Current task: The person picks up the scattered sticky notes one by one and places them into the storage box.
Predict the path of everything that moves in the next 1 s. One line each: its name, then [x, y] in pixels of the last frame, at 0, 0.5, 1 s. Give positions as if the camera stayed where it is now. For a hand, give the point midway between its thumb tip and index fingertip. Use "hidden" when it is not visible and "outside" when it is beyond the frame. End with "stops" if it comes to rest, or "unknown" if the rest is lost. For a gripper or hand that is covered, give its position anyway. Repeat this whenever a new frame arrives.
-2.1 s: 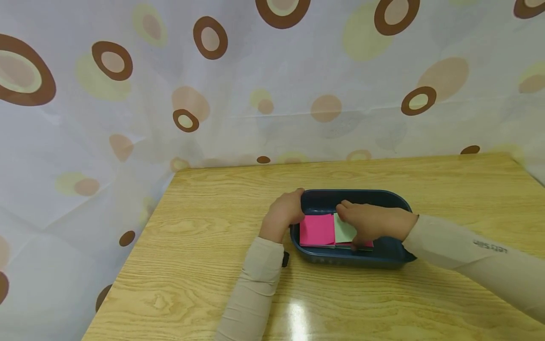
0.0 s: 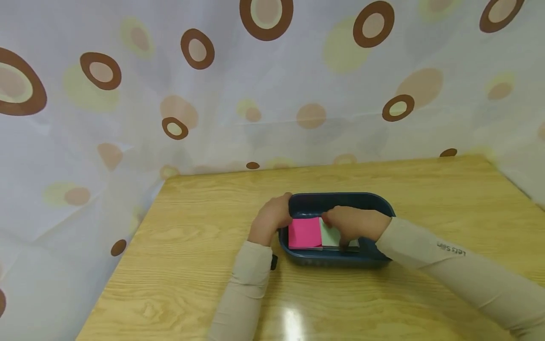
right hand: [337, 238] [343, 218] [394, 219]

